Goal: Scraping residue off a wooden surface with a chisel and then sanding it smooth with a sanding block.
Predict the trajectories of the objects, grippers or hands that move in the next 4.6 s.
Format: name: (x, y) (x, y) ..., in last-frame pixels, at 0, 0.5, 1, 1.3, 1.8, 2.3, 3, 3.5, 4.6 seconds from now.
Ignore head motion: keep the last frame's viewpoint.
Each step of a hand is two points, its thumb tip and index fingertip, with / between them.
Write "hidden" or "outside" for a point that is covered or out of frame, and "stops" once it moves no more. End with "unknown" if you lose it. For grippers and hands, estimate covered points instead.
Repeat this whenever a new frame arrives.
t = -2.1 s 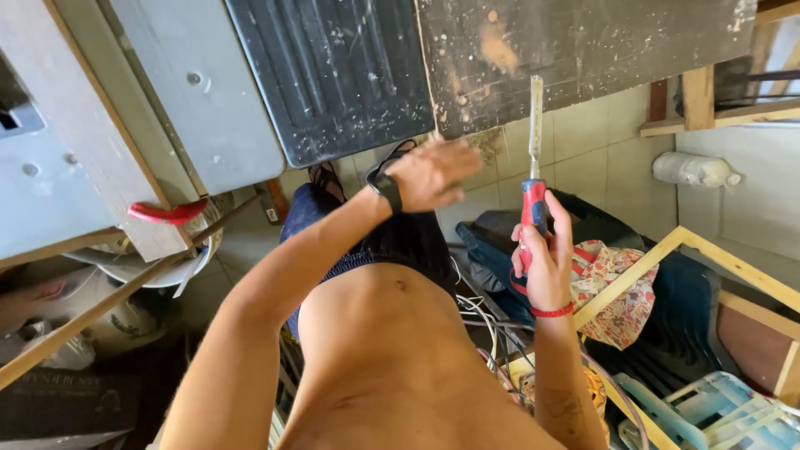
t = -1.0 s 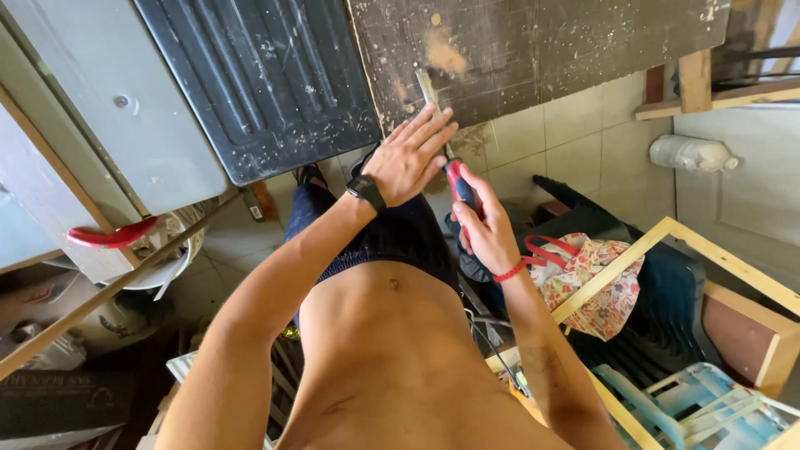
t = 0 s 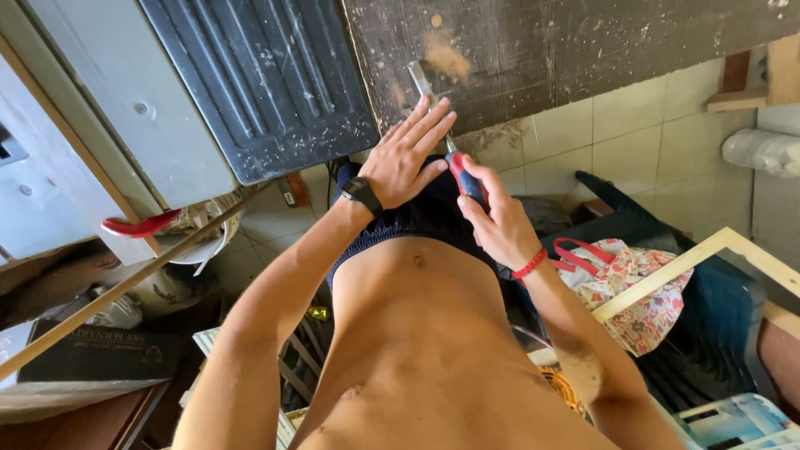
chisel with red and blue handle: (449, 144) (448, 142) (450, 140) (449, 144) (450, 142) (451, 142) (488, 124) (511, 110) (479, 126)
left hand: (448, 163)/(456, 115) (449, 165)/(455, 114) (450, 161)/(457, 112) (449, 165)/(457, 117) (449, 163)/(457, 115) (449, 164)/(458, 115) (418, 98)/(396, 49) (443, 181)/(454, 159) (403, 198)/(410, 179)
right hand: (465, 198)/(465, 163) (462, 196)/(462, 160) (465, 195)/(464, 158) (464, 198)/(463, 162) (464, 197)/(465, 162) (466, 197)/(466, 161) (508, 186)/(507, 144) (525, 176)/(536, 131) (486, 193)/(504, 143)

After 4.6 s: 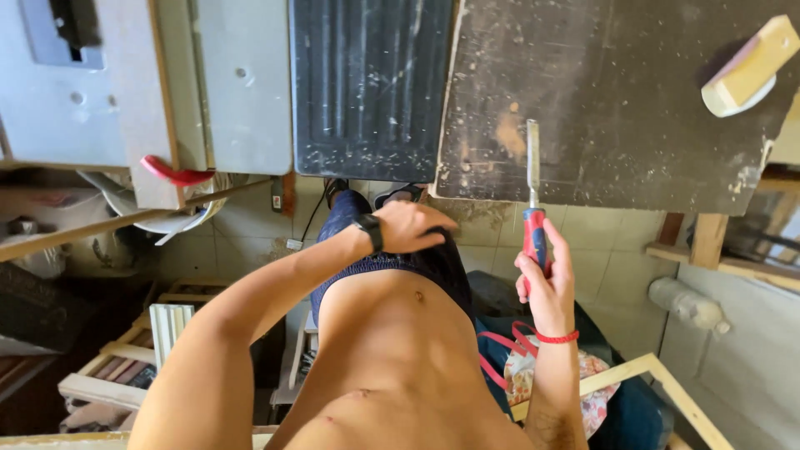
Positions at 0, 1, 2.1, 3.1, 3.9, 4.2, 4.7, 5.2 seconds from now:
chisel with red and blue handle: (534, 201) (416, 130) (430, 102) (431, 96) (428, 69) (427, 46) (435, 99) (439, 52)
left hand: (443, 238)/(451, 225) (411, 160)/(425, 124) (427, 150)/(436, 98) (432, 145)/(438, 88) (431, 120)/(433, 64) (431, 96)/(432, 37) (434, 144)/(441, 91) (440, 102)/(448, 42)
right hand: (524, 257)/(548, 222) (413, 183)/(424, 146) (430, 157)/(436, 125) (434, 150)/(440, 119) (425, 116)/(435, 92) (424, 92)/(435, 66) (435, 150)/(441, 121) (436, 105)/(444, 78)

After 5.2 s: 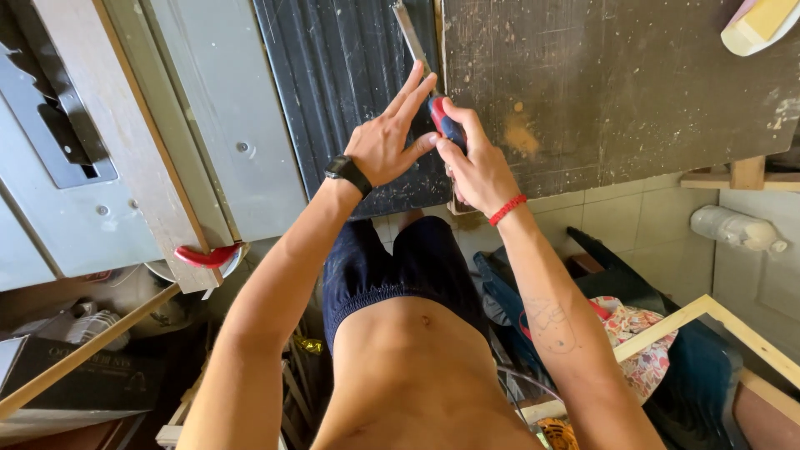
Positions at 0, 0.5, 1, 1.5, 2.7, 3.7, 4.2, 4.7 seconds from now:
chisel with red and blue handle: (431, 87) (440, 135) (429, 64) (440, 113) (440, 98) stops
left hand: (444, 137)/(438, 75) (450, 182)/(439, 123) (439, 115)/(428, 48) (449, 159)/(444, 99) (451, 149)/(440, 83) stops
right hand: (441, 143)/(441, 110) (449, 184)/(448, 152) (434, 114)/(441, 80) (445, 164)/(447, 131) (445, 150)/(450, 116) stops

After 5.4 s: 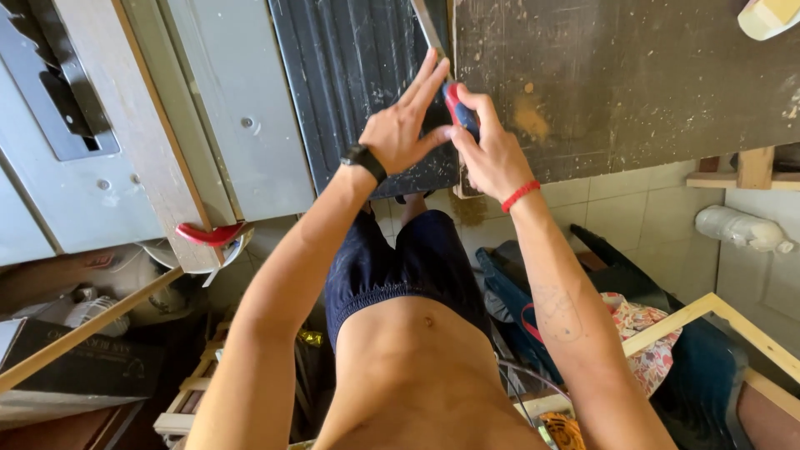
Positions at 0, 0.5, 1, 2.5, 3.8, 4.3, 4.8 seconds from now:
chisel with red and blue handle: (448, 75) (452, 104) (538, 168) (378, 237) (413, 223) (426, 216) (438, 210)
left hand: (461, 133)/(446, 62) (465, 157)/(451, 85) (443, 113)/(451, 33) (345, 264)/(340, 248) (307, 247)/(321, 225) (300, 233)/(312, 218) (305, 224)/(317, 208)
right hand: (454, 129)/(457, 95) (459, 151)/(461, 119) (548, 223)/(549, 182) (406, 291)/(403, 246) (416, 275)/(429, 237) unknown

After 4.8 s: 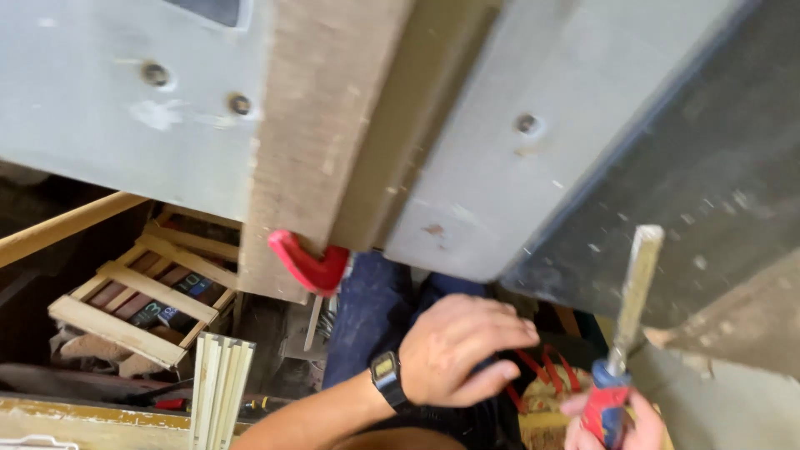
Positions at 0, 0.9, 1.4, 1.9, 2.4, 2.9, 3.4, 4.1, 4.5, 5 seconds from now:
chisel with red and blue handle: (618, 355) (532, 423) (549, 429) (536, 434) outside outside outside outside outside outside
left hand: (515, 369)/(531, 339) (537, 437)/(544, 412) outside/(575, 415) (530, 447)/(555, 405) outside outside (795, 339)/outside outside outside outside
right hand: (580, 427)/(617, 383) outside/(542, 441) outside outside outside outside outside outside outside outside

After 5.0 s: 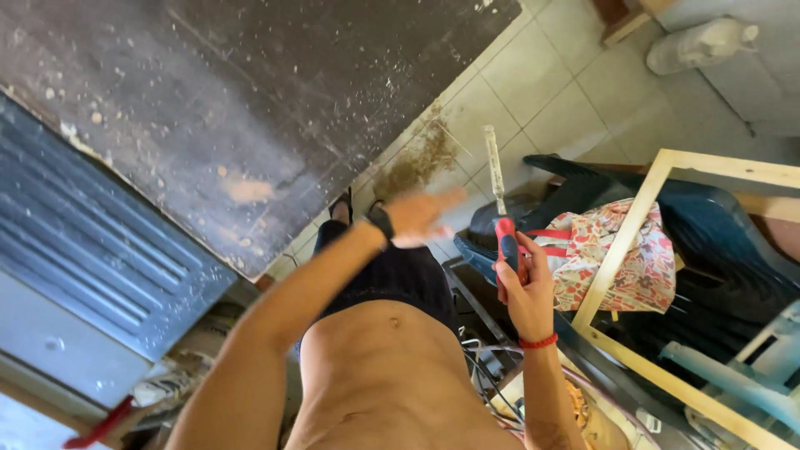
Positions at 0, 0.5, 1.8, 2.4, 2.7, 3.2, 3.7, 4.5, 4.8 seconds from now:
chisel with red and blue handle: (501, 209) (451, 194) (471, 130) (460, 128) (454, 122) (459, 123) (455, 128) (454, 116) (458, 117)
left hand: (446, 227)/(453, 182) (191, 55)/(129, 39) (501, 126)/(494, 113) (493, 119)/(491, 124) (489, 112)/(484, 126) (486, 107)/(479, 127) (481, 112)/(472, 126) (483, 108)/(472, 128) (486, 104)/(477, 126)
right hand: (502, 264)/(518, 236) (454, 256)/(471, 223) (498, 168)/(488, 143) (487, 163)/(483, 146) (485, 159)/(480, 144) (489, 155)/(484, 141) (487, 151)/(481, 138) (488, 147)/(483, 136) (491, 145)/(485, 131)

